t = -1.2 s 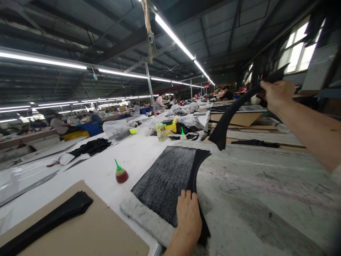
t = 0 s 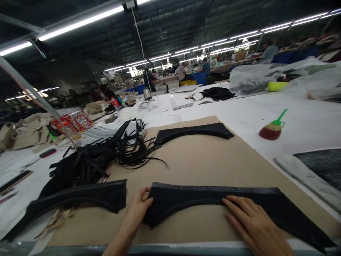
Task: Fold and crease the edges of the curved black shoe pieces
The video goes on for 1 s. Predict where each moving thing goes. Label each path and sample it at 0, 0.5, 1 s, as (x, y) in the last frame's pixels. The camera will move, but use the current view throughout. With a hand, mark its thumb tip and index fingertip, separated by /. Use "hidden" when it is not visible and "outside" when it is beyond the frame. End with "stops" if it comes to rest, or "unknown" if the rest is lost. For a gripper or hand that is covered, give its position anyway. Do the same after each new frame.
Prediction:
curved black shoe piece: (210, 196) (192, 191) hidden
left hand: (155, 197)/(155, 190) (154, 192)/(160, 190) (169, 163)/(172, 164)
right hand: (227, 214)/(220, 200) (213, 212)/(205, 194) unknown

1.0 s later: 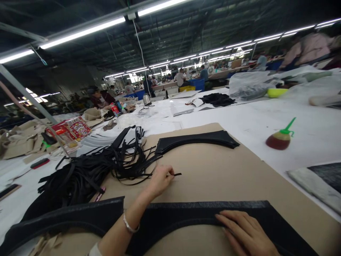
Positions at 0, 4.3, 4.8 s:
curved black shoe piece: hidden (193, 213) (202, 215)
thin black reinforcing strip: (157, 175) (199, 209) (207, 209)
left hand: (172, 177)/(175, 178) (138, 200)/(138, 207) (138, 201)/(136, 204)

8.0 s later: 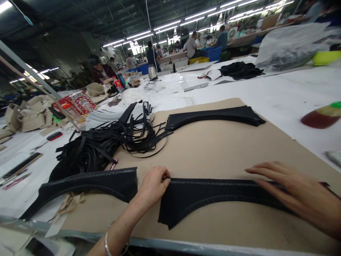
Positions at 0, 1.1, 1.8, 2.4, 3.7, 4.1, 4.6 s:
curved black shoe piece: (226, 192) (235, 189) (237, 191) (239, 191) (242, 191) (246, 192) (237, 193)
thin black reinforcing strip: (232, 183) (240, 184) (241, 184) (242, 184) hidden hidden hidden
left hand: (166, 180)/(169, 180) (167, 180)/(171, 184) (168, 189)/(173, 183) (169, 189)/(180, 182) (174, 191)/(190, 182) (181, 188)/(194, 185) (198, 193)/(214, 186)
right hand: (245, 182)/(235, 176) (184, 180)/(181, 184) (185, 188)/(183, 190) (185, 189)/(183, 188) (214, 189)/(211, 189) (225, 191)/(219, 188) (227, 190)/(223, 188)

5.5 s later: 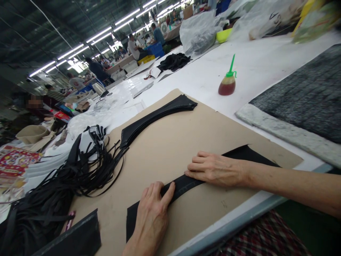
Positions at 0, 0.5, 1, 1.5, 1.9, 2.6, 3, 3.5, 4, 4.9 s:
curved black shoe piece: (184, 185) (190, 182) (197, 176) (202, 175) (208, 173) (217, 170) (219, 169) (219, 169) (218, 171) (180, 202)
left hand: (159, 197)/(174, 183) (178, 191)/(188, 176) (179, 186)/(194, 170) (181, 184)/(196, 170) (189, 181)/(205, 167) (197, 175)/(214, 161) (196, 177)/(215, 161) (198, 177)/(216, 161) (199, 174)/(215, 161) (239, 214)/(244, 196)
right hand: (195, 177)/(187, 175) (198, 176)/(193, 174) (215, 167)/(208, 166) (227, 161)/(216, 160) (233, 158)/(221, 157) (252, 153)/(235, 150) (264, 147)/(245, 146) (259, 154)/(234, 149) (262, 144)/(247, 140) (258, 186)/(248, 179)

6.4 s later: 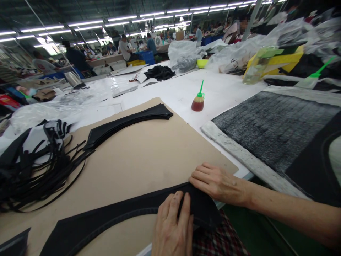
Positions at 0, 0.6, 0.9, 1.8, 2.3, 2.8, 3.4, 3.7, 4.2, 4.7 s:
curved black shoe piece: (136, 206) (130, 207) (135, 206) (139, 206) (141, 205) (151, 203) (141, 208) (143, 206) (132, 217) (133, 224)
left hand: (184, 212)/(187, 195) (165, 207)/(173, 190) (171, 203)/(178, 187) (179, 198)/(183, 184) (178, 198)/(184, 184) (145, 211)/(150, 197) (125, 216)/(137, 199) (124, 223)/(139, 201) (116, 246)/(125, 231) (114, 223)/(123, 211)
right hand: (195, 183)/(194, 184) (200, 184)/(195, 182) (202, 184)/(195, 181) (201, 194)/(186, 182) (216, 187)/(198, 176) (207, 187)/(189, 182) (159, 202)/(147, 198) (159, 199)/(151, 198) (154, 205)/(149, 206) (147, 231)/(141, 218)

